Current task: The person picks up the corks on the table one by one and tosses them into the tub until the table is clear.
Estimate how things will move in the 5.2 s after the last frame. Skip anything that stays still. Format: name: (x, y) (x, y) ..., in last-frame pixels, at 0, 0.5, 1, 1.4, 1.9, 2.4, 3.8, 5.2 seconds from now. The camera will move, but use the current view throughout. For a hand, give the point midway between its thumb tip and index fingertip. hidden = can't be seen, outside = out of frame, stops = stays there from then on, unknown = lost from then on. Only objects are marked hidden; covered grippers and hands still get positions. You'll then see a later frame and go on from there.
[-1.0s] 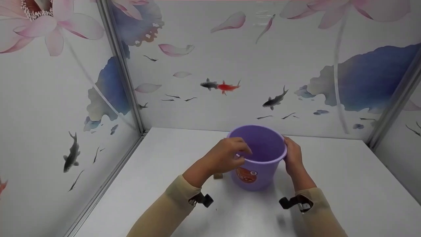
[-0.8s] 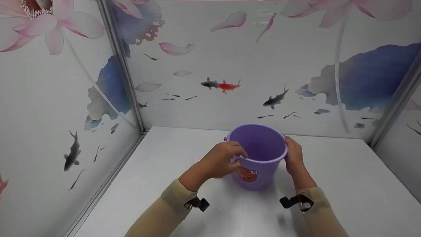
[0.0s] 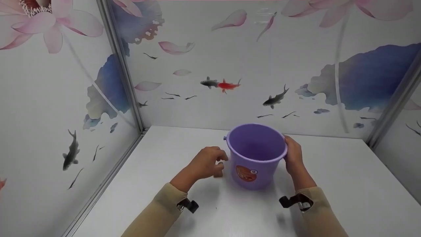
small brown cork: (218, 174) (218, 174) (218, 174) hidden hidden hidden hidden (219, 165)
left hand: (228, 162) (227, 162) (228, 166) (228, 168) (227, 169) (226, 173) (227, 174) (223, 166)

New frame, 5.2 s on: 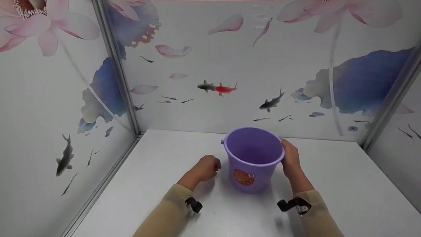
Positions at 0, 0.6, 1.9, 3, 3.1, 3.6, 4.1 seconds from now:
small brown cork: (216, 169) (213, 155) (215, 137) (236, 132) (239, 132) (249, 137) (255, 139)
left hand: (221, 170) (217, 158) (220, 139) (242, 135) (245, 135) (254, 140) (260, 142)

